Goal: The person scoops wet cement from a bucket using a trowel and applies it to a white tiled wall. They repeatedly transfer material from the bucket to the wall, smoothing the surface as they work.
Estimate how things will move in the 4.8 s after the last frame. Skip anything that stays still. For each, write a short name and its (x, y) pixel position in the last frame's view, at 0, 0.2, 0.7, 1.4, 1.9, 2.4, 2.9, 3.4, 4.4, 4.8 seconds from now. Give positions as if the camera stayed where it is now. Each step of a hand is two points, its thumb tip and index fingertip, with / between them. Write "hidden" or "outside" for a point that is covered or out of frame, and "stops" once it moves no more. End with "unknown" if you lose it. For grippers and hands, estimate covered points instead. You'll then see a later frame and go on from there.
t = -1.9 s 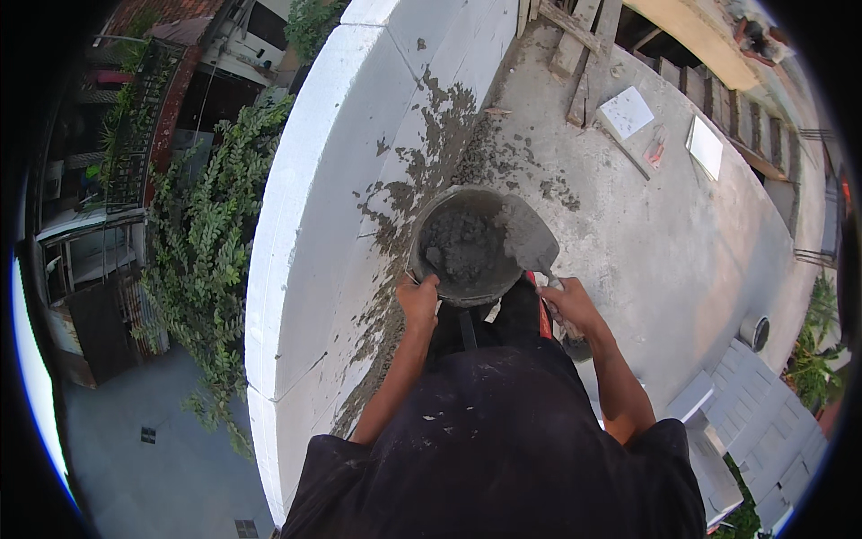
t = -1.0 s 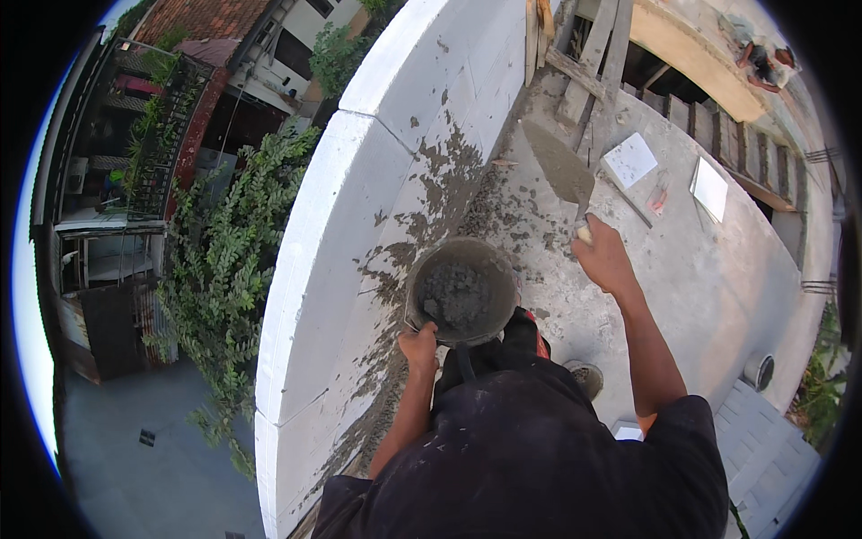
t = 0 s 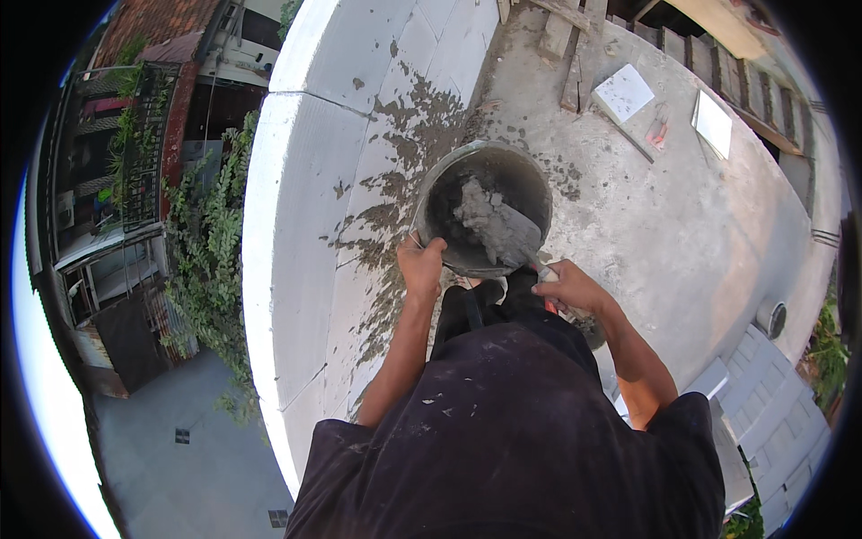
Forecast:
gray cement bucket: (483, 210) (474, 213) (430, 276) (461, 228) (481, 234) (477, 229) (479, 204) (460, 246) (527, 163) (518, 161)
wooden-handled trowel: (512, 239) (521, 221) (610, 176) (511, 183) (487, 261) (498, 257) (525, 198) (599, 171) (542, 186) (536, 186)
left hand: (443, 242)/(440, 230) (441, 246)/(435, 237) (413, 316)/(408, 311) (432, 264)/(429, 258) (433, 242)/(428, 216) (434, 244)/(436, 235) (449, 233)/(444, 224) (442, 275)/(433, 270) (484, 174)/(470, 151) (476, 183)/(473, 174)
right hand: (537, 289)/(545, 289) (542, 275)/(551, 278) (584, 195)/(584, 202) (559, 204)/(561, 191) (511, 296)/(518, 294) (513, 299)/(522, 299) (543, 245)/(552, 253) (572, 180)/(575, 189) (571, 208)/(577, 206) (555, 233)/(561, 238)

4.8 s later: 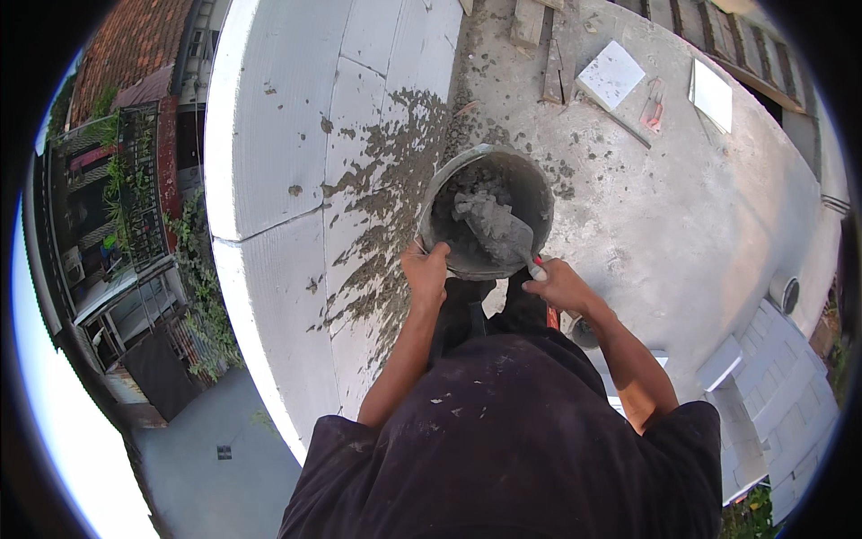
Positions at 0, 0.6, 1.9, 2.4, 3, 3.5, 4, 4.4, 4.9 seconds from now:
gray cement bucket: (486, 212) (435, 268) (495, 237) (451, 245) (438, 283) (432, 292) (430, 321) (440, 335) (448, 297)
wooden-handled trowel: (508, 237) (579, 187) (496, 262) (509, 250) (456, 117) (485, 265) (475, 275) (454, 345) (465, 319)
left hand: (444, 245)/(441, 233) (418, 306)/(410, 298) (446, 264)/(441, 243) (428, 283)/(424, 276) (413, 325)/(409, 319) (410, 320)/(410, 314) (403, 330)/(397, 327) (405, 341)/(400, 322) (411, 312)/(412, 307)
right hand: (529, 289)/(537, 290) (550, 217)/(552, 223) (525, 310)/(531, 301) (535, 309)/(540, 305) (442, 170)/(452, 169) (523, 310)/(529, 297) (522, 305)/(525, 294) (476, 381)/(481, 373) (482, 364)/(490, 364)

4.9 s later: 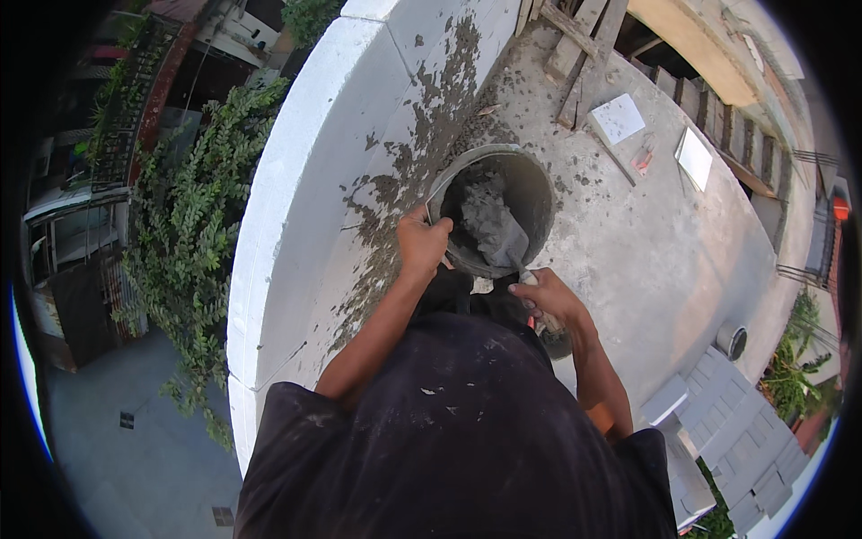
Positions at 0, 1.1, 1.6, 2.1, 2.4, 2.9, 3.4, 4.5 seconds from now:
gray cement bucket: (492, 212) (448, 212) (487, 179) (535, 111) (545, 113) (525, 133) (510, 158) (486, 150)
wooden-handled trowel: (504, 237) (598, 140) (577, 64) (586, 83) (555, 143) (534, 124) (514, 187) (578, 132)
left hand: (446, 220)/(446, 218) (435, 244)/(424, 242) (459, 203)/(452, 204) (491, 115)/(475, 93) (511, 115)/(503, 100) (476, 146)/(475, 137) (474, 160)/(470, 147) (455, 173)/(445, 166)
right hand: (513, 290)/(519, 293) (575, 144)/(575, 156) (595, 104)/(596, 102) (618, 117)/(617, 117) (583, 178)/(587, 173) (564, 176)/(567, 174) (535, 220)/(544, 216) (579, 173)/(586, 183)

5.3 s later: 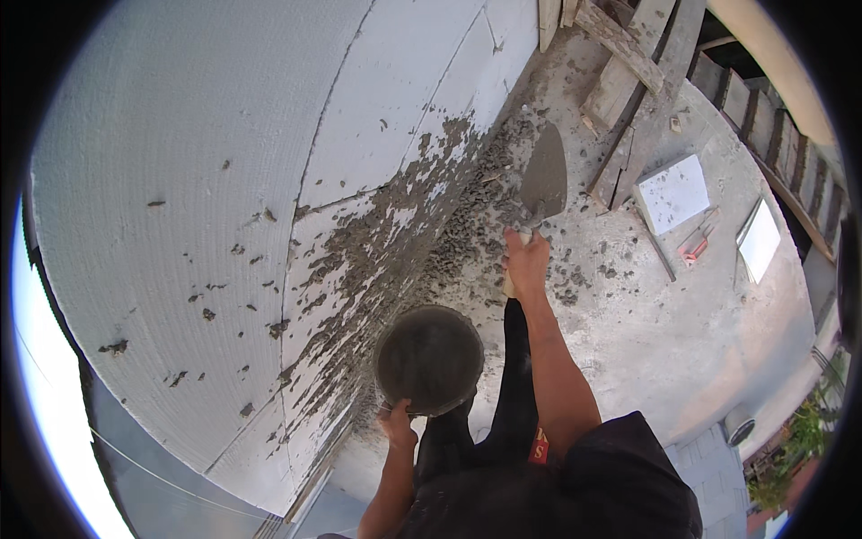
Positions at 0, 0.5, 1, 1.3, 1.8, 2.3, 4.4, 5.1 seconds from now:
gray cement bucket: (428, 360) (443, 391) (413, 429) (417, 400) (393, 386) (411, 397) (406, 381) (424, 349)
wooden-handled trowel: (543, 179) (485, 368) (424, 451) (443, 449) (634, 298) (719, 390) (590, 394) (542, 117)
left hand: (408, 402)/(401, 392) (403, 408)/(390, 376) (368, 428)/(368, 416) (379, 412)/(376, 398) (368, 415)/(363, 404) (385, 413)/(381, 399) (363, 397)/(359, 375) (397, 404)/(401, 392)
right hand: (509, 233)/(515, 240) (521, 401)/(529, 393) (431, 483)/(442, 475) (457, 485)/(466, 489) (582, 309)/(580, 315) (579, 433)/(595, 423) (552, 431)/(554, 438) (515, 164)/(521, 173)

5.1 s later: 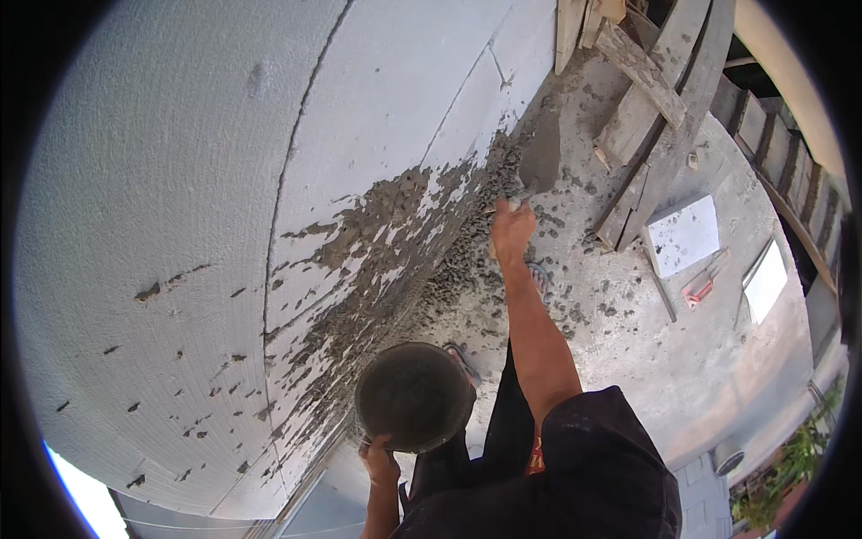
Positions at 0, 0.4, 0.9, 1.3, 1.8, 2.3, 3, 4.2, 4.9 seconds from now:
gray cement bucket: (414, 398) (446, 405) outside outside (373, 526) (398, 454) (415, 447) outside (404, 461)
wooden-handled trowel: (539, 158) (568, 356) outside outside (407, 528) (597, 479) (658, 191) outside (468, 507)
left hand: (387, 449)/(391, 439) (409, 443)/(400, 419) outside outside (336, 518)/(314, 492) (359, 462)/(351, 441) (372, 473)/(369, 465) outside (369, 455)/(354, 421)
right hand: (507, 212)/(515, 221) (589, 420)/(601, 400) outside outside outside (569, 511)/(573, 513) (552, 316)/(558, 318) outside (465, 529)/(475, 531)

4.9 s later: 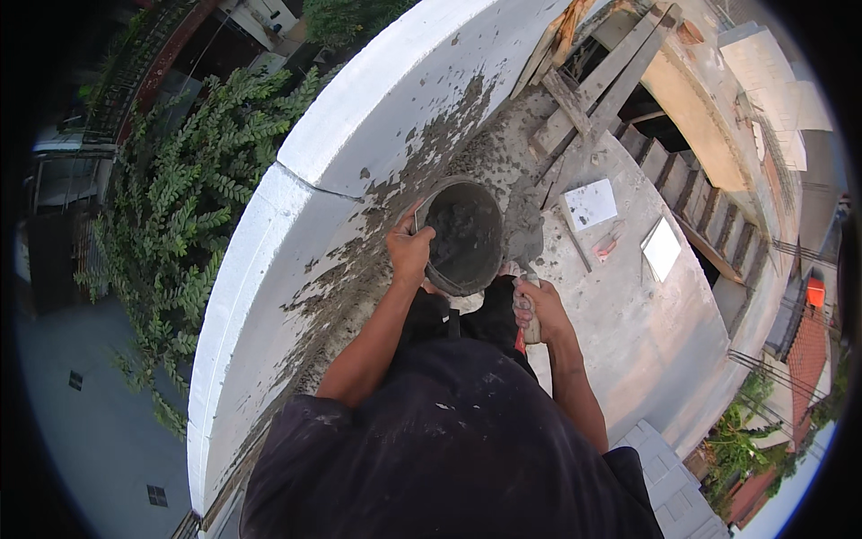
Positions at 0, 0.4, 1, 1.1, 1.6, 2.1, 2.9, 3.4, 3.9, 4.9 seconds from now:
gray cement bucket: (458, 236) (449, 236) (460, 217) (466, 210) (469, 203) (469, 208) (453, 198) (456, 197) (469, 197) (462, 197)
wooden-handled trowel: (524, 233) (604, 206) (563, 111) (566, 122) (476, 210) (474, 222) (557, 153) (486, 182) (477, 195) (508, 166)
left hand: (430, 232)/(422, 204) (421, 243)/(409, 220) (443, 228)/(435, 219) (450, 217)/(440, 207) (456, 205)/(457, 197) (465, 205)/(465, 205) (433, 203)/(429, 199) (438, 203)/(431, 197) (468, 205)/(467, 206) (449, 197)/(440, 187)
right hand: (518, 280)/(523, 290) (582, 219)/(582, 224) (535, 131)/(536, 135) (542, 148)/(544, 149) (493, 201)/(492, 197) (496, 225)/(495, 228) (536, 175)/(537, 173) (501, 207)/(503, 199) (497, 203)/(495, 199) (515, 197)/(513, 195)

